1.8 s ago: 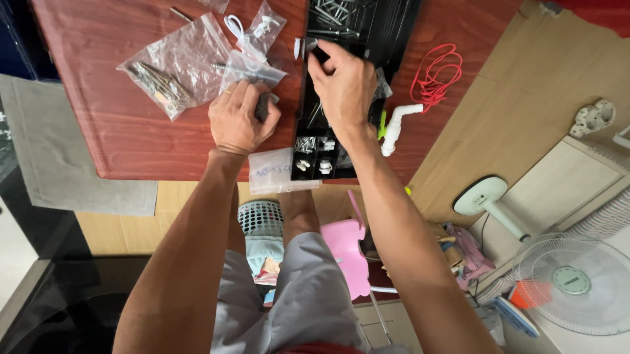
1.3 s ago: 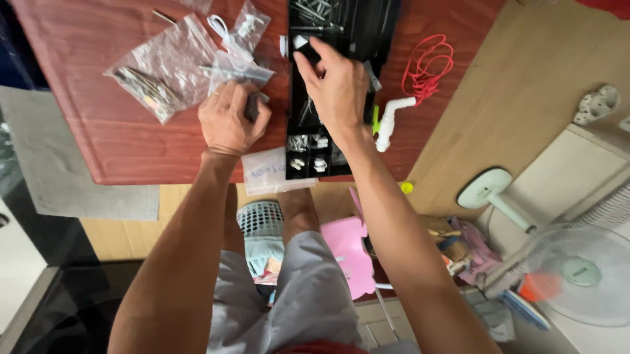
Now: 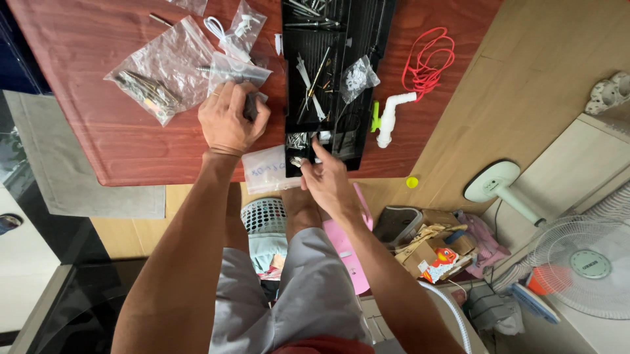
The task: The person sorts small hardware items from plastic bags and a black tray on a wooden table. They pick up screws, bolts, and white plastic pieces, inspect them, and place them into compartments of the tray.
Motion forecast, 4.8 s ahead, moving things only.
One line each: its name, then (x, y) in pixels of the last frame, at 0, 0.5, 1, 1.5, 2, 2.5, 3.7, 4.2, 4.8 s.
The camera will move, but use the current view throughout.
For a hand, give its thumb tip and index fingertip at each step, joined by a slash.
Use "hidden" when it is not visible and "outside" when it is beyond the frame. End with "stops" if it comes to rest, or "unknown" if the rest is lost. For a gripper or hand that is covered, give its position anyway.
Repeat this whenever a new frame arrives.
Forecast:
small white plastic piece: (296, 161) (296, 161) (296, 161) (291, 161) (288, 162) (310, 145) stops
right hand: (303, 161)/(312, 136) (299, 155)/(305, 141) (299, 151)/(304, 146) (291, 167)/(298, 163) (286, 166)/(294, 159) (311, 159)/(318, 143) (331, 120)/(338, 119) (330, 127)/(331, 128) (329, 119)/(332, 117)

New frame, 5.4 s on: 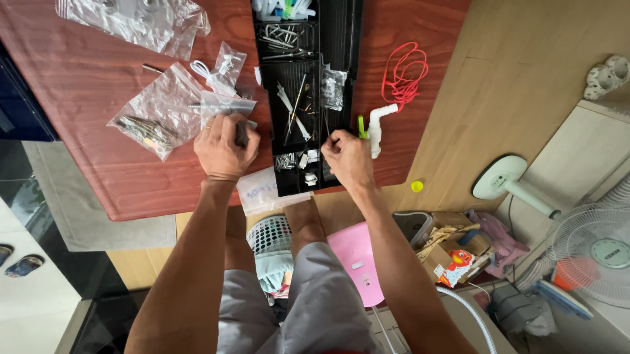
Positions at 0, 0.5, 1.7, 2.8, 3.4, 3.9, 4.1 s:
white cable tie: (327, 126) (342, 138) (271, 146) (306, 144) (305, 150) hidden hidden
white cable tie: hidden hidden hidden (345, 134) (311, 144) (303, 118) hidden
left hand: (246, 123)/(242, 120) (248, 125)/(243, 119) (273, 151)/(277, 147) (307, 152)/(311, 151) (308, 156)/(313, 153) (298, 137)/(297, 130) (286, 132)/(287, 124)
right hand: (325, 144)/(326, 146) (340, 155)/(339, 159) (321, 128)/(327, 124) (344, 150)/(342, 154) (311, 169)/(311, 168) (300, 129)/(299, 124) (302, 116)/(299, 107)

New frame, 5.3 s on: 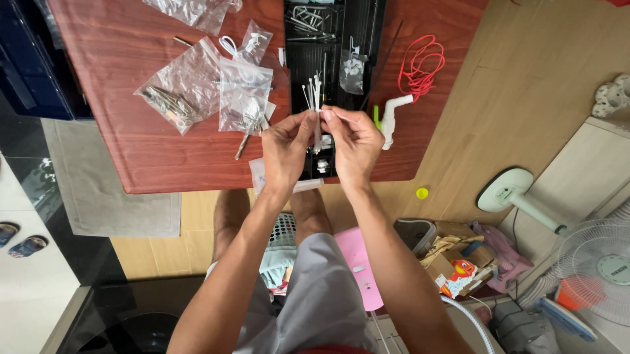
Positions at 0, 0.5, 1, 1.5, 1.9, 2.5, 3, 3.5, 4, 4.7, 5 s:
bunch of white cable ties: (316, 110) (312, 112) (313, 115) (310, 117) (312, 120) (317, 208) (320, 299) outside outside outside outside
white cable tie: hidden (331, 128) (331, 109) (340, 100) (340, 104) (354, 176) (368, 253) (382, 309) (387, 331) (369, 335) hidden
left hand: (312, 116)/(316, 111) (307, 124)/(310, 116) (308, 129)/(307, 117) (305, 125)/(311, 119) (305, 130)/(311, 123) (305, 210)/(318, 211) (305, 285)/(321, 285) (309, 331)/(325, 335) (311, 353)/(329, 347) outside outside/(323, 350)
right hand: (331, 114)/(331, 109) (339, 118)/(337, 105) (323, 113)/(321, 112) (353, 93)/(353, 97) (347, 99)/(349, 98) (336, 194)/(342, 186) (345, 266)/(348, 260) (350, 313)/(352, 306) (352, 344)/(349, 335) (340, 346)/(341, 337) (353, 353)/(353, 341)

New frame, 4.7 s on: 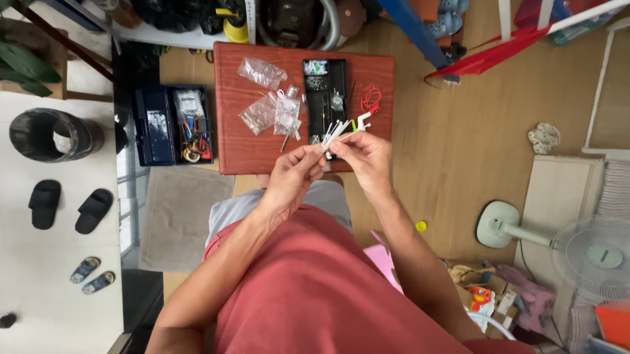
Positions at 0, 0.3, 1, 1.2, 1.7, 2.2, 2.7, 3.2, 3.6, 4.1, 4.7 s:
bunch of white cable ties: (328, 142) (329, 143) (332, 141) (332, 141) (332, 143) (327, 158) (313, 128) (305, 128) (310, 131) stops
white cable tie: (352, 133) hidden hidden hidden (337, 161) (339, 177) (344, 115) (292, 129) (299, 132) (297, 132) (341, 131)
left hand: (317, 150)/(326, 152) (317, 149)/(327, 152) (320, 150)/(330, 149) (320, 148)/(328, 150) (322, 150)/(329, 151) (325, 163)/(330, 160) (305, 142)/(312, 130) (308, 136)/(315, 139) (309, 142)/(312, 147) (310, 143)/(315, 154) (299, 142)/(315, 148)
right hand: (336, 145)/(337, 143) (344, 143)/(344, 139) (336, 145)/(332, 143) (348, 137)/(345, 137) (345, 139)/(354, 129) (340, 154)/(339, 151) (361, 128)/(357, 127) (315, 147)/(316, 143) (315, 138)/(312, 135) (316, 136)/(312, 137) (345, 134)/(340, 131)

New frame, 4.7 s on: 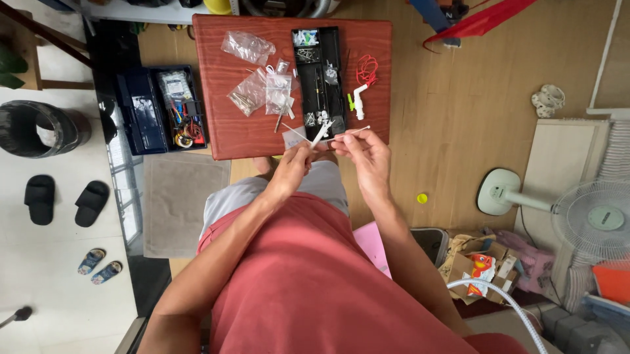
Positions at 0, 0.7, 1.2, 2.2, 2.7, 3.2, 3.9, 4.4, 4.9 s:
white cable tie: (346, 134) (342, 135) (342, 134) (341, 127) (344, 125) (344, 124) (319, 135) (310, 131) hidden
left hand: (307, 148)/(322, 153) (311, 148)/(316, 150) (315, 149)/(317, 148) (316, 151)/(319, 147) (315, 154)/(323, 144) (321, 150)/(327, 144) (322, 145)/(327, 148) (315, 139)/(323, 145) (317, 141)/(327, 140)
right hand: (350, 136)/(346, 134) (344, 137)/(344, 137) (338, 138)/(341, 137) (325, 143)/(325, 140) (338, 133)/(335, 131) (338, 130)/(337, 130) (327, 136)/(325, 137) (322, 148)/(315, 142) (327, 142)/(318, 149)

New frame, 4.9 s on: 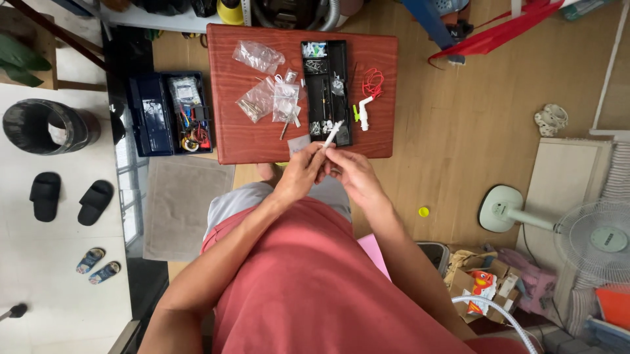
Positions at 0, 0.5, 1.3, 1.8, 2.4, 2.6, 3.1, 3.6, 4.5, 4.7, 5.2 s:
white cable tie: hidden hidden (339, 147) (339, 139) (342, 134) (342, 133) hidden hidden (339, 146) (338, 144) (346, 140)
left hand: (325, 150)/(335, 150) (324, 151)/(333, 152) (313, 146)/(326, 140) (313, 146)/(324, 141) (315, 147)/(327, 146) stops
right hand: (334, 152)/(326, 158) (334, 146)/(325, 154) (346, 136)/(344, 131) (340, 145)/(337, 130) (340, 135)/(341, 128) (337, 136)/(337, 129) (335, 137)/(336, 130) (338, 137)/(339, 130) (331, 141)/(333, 136) stops

